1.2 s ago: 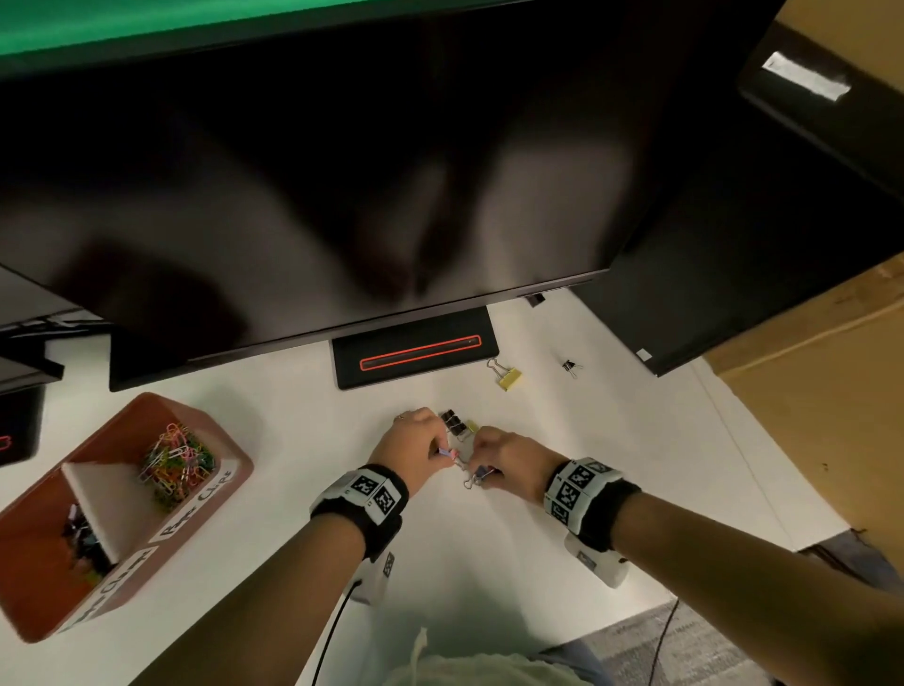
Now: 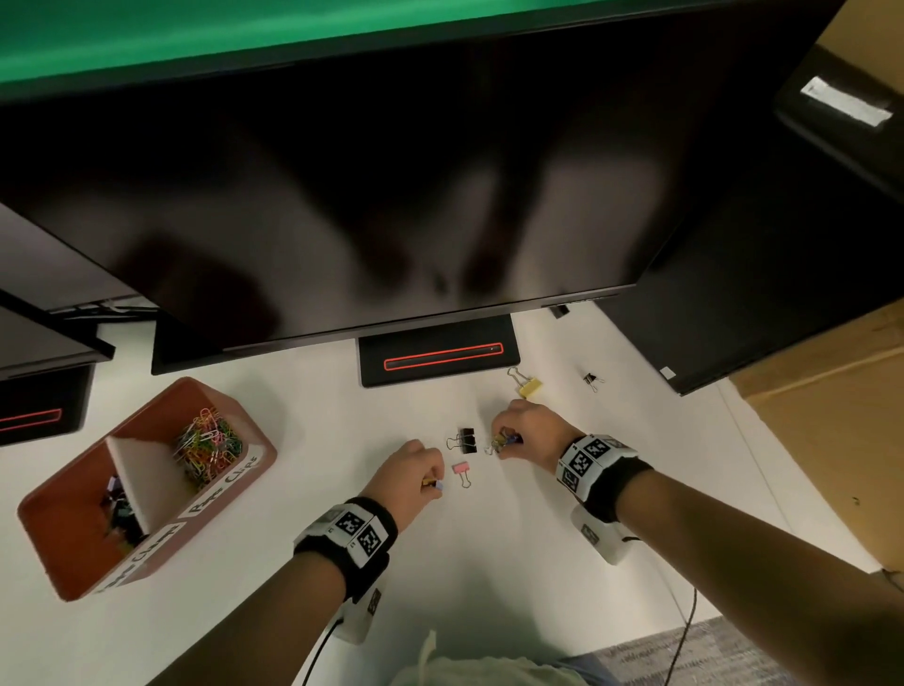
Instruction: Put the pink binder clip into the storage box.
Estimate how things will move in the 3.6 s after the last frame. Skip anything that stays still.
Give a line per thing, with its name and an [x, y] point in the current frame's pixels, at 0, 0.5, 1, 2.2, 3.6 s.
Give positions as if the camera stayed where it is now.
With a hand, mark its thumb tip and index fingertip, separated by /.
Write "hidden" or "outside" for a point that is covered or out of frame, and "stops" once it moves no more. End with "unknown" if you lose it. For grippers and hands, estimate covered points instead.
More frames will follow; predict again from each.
pink binder clip: [460, 470] [459, 484] [378, 496] [124, 512] [124, 512]
pale blue binder clip: [436, 484] [453, 476] [378, 495] [112, 486] [112, 486]
bunch of dark and yellow binder clips: [506, 440] [502, 457] [438, 493] hidden hidden
black binder clip: [465, 440] [465, 440] [465, 440] [465, 440] [423, 461]
yellow binder clip: [528, 385] [528, 385] [528, 385] hidden [485, 442]
left hand: [440, 483]/[442, 475] [455, 476]/[460, 474] [373, 512]/[379, 491] [392, 433]/[389, 400] [435, 465]/[437, 455]
right hand: [501, 454]/[497, 436] [496, 467]/[494, 453] [429, 506]/[431, 494] [460, 423]/[454, 393] [487, 457]/[472, 443]

